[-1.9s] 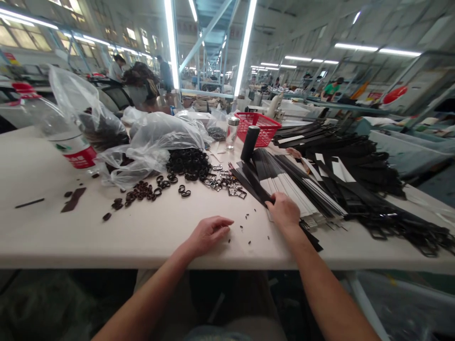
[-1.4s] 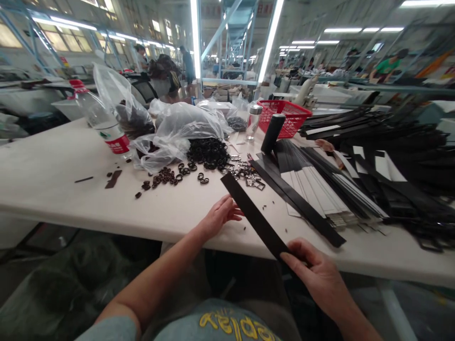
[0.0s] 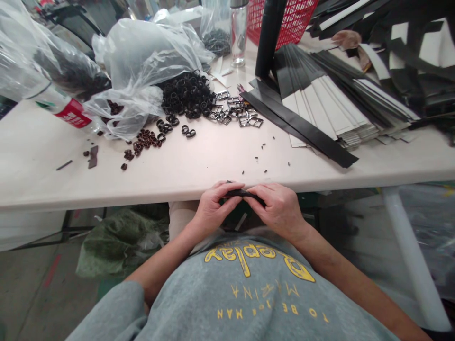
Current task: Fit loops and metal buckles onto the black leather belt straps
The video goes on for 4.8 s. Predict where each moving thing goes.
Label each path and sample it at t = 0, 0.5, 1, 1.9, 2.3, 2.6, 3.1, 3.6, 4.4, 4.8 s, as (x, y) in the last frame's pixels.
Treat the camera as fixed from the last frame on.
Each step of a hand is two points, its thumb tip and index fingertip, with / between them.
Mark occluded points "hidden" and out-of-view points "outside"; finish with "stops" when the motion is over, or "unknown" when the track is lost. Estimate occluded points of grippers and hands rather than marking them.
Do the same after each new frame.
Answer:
black leather strap: (242, 194) (241, 197) (251, 188) (269, 173) (263, 178) (261, 179) (268, 182) (267, 188) (277, 179) (286, 165)
small black belt loop: (186, 130) (186, 130) (186, 130) (211, 145) (239, 164) (245, 167) (263, 179) (262, 189) (271, 177) hidden
left hand: (238, 198)/(242, 186) (243, 197)/(245, 196) (209, 170)/(215, 176) (212, 140)/(211, 142) (246, 164)/(239, 162) (245, 160)/(247, 160) (263, 178)/(267, 172) (263, 183)/(266, 179) (275, 169)/(269, 159) (242, 122)/(244, 123)

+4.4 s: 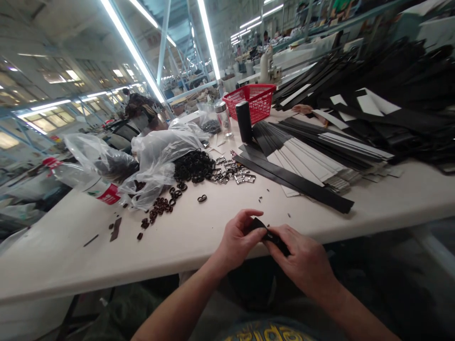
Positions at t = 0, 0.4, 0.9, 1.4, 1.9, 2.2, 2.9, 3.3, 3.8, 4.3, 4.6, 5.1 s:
black leather strap: (273, 239) (282, 220) (281, 221) (280, 220) (265, 244) (266, 237) (271, 236) (266, 235) (263, 237) (266, 240) (264, 242) (267, 244)
metal buckle: hidden hidden (240, 177) (243, 189) (251, 208) (252, 211) (259, 230) (260, 233) (260, 236) (264, 238) (263, 242) (265, 242)
left hand: (268, 229)/(263, 217) (237, 181)/(240, 181) (238, 179)/(239, 181) (240, 191)/(235, 194) (243, 203)/(245, 205) (244, 209)/(244, 213) (256, 226)/(251, 231) (255, 229)/(251, 231) (256, 231)/(238, 206) (257, 234)/(252, 226) (252, 238)/(254, 232) (251, 236)/(251, 236)
right hand: (268, 237)/(267, 234) (276, 220)/(277, 220) (274, 222)/(276, 218) (275, 222)/(277, 216) (263, 245)/(261, 245) (264, 238)/(262, 237) (266, 239)/(268, 244) (266, 242)/(261, 245) (260, 242)/(263, 252) (264, 243)/(265, 251) (264, 247)/(264, 256) (261, 247)/(269, 263)

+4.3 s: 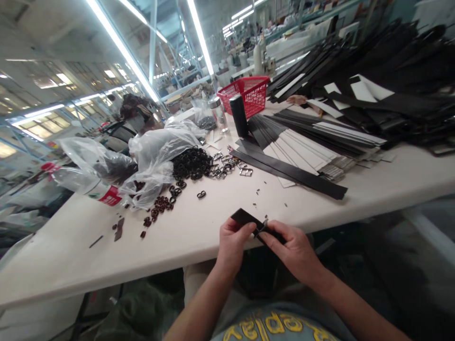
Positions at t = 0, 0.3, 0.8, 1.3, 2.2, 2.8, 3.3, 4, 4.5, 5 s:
black leather strap: (263, 229) (261, 231) (264, 233) (266, 232) (261, 245) (318, 178) (254, 185) (257, 175) (264, 172) (257, 171)
small black belt loop: hidden hidden hidden hidden hidden (272, 226) (254, 195) (260, 187) (266, 177) (261, 182)
metal buckle: (261, 227) (260, 231) (262, 231) (257, 230) (240, 229) (259, 250) (255, 215) (263, 208) (272, 204) (268, 210)
left hand: (254, 224)/(250, 217) (250, 228)/(252, 222) (249, 226)/(249, 226) (251, 227)/(253, 228) (236, 228)/(235, 216) (258, 259)/(266, 261) (257, 222)/(259, 220) (271, 220)/(271, 219) (239, 214)/(239, 212) (200, 198)/(203, 198)
right hand: (261, 232)/(263, 239) (261, 235)/(262, 244) (258, 236)/(267, 250) (259, 232)/(267, 245) (273, 254)/(275, 259) (278, 215)/(277, 222) (257, 230)/(251, 221) (262, 204)/(254, 208) (267, 195)/(262, 199) (261, 199)/(259, 203)

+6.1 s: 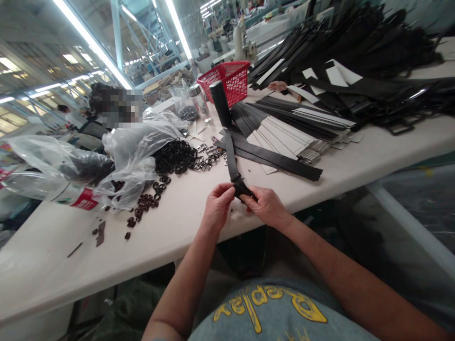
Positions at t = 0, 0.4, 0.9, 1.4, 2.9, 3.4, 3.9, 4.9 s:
black leather strap: (232, 166) (231, 166) (234, 165) (234, 166) (226, 177) (219, 182) (223, 180) (221, 177)
left hand: (235, 189)/(231, 187) (241, 194)/(238, 187) (240, 192)/(238, 186) (242, 196)/(240, 190) (231, 176)/(240, 175) (235, 186)/(242, 180) (247, 193)/(243, 177) (247, 185)/(247, 183)
right hand: (240, 196)/(245, 202) (239, 196)/(243, 201) (242, 193)/(245, 198) (243, 195)/(245, 200) (247, 197)/(248, 201) (244, 195)/(244, 198) (247, 196)/(246, 196) (245, 196)/(237, 189)

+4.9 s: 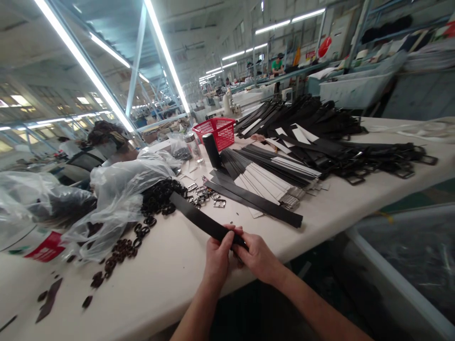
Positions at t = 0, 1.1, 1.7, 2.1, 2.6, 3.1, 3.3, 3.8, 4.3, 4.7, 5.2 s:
black leather strap: (208, 224) (216, 228) (246, 196) (312, 132) (311, 156) (311, 156) (311, 156) hidden hidden hidden hidden
black leather strap: (257, 200) (257, 200) (257, 200) (257, 200) (257, 200) (238, 196) (237, 217) (235, 263) (230, 274) (231, 280) (229, 286)
left hand: (233, 232)/(233, 229) (238, 233)/(244, 227) (226, 245)/(228, 233) (211, 240)/(214, 236) (213, 242)/(218, 238) (214, 242)/(218, 236) (209, 237)/(216, 226) (197, 248)/(197, 238) (218, 275)/(214, 257) (223, 284)/(215, 257) (226, 292)/(222, 264)
right hand: (232, 245)/(224, 236) (233, 242)/(228, 239) (261, 215)/(262, 219) (310, 151)/(312, 142) (248, 201)/(254, 197) (247, 202)/(252, 204) (248, 227)/(257, 230) (279, 280)/(284, 277) (231, 282)/(228, 265) (228, 289)/(225, 271) (232, 290)/(233, 289)

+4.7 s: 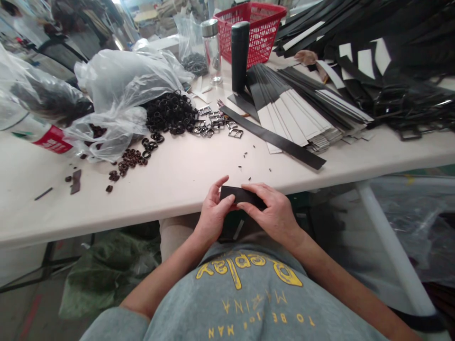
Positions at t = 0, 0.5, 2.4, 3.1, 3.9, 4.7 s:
black leather strap: (242, 195) (241, 199) hidden (249, 173) (253, 188) (247, 188)
small black belt loop: hidden hidden (149, 141) (224, 169) (244, 186) (255, 191)
left hand: (235, 196)/(228, 178) (238, 202)/(236, 183) (155, 149)/(155, 152) (221, 159)/(227, 161) (243, 182)/(243, 177) (241, 177)/(235, 177)
right hand: (240, 200)/(238, 188) (242, 202)/(241, 202) unknown

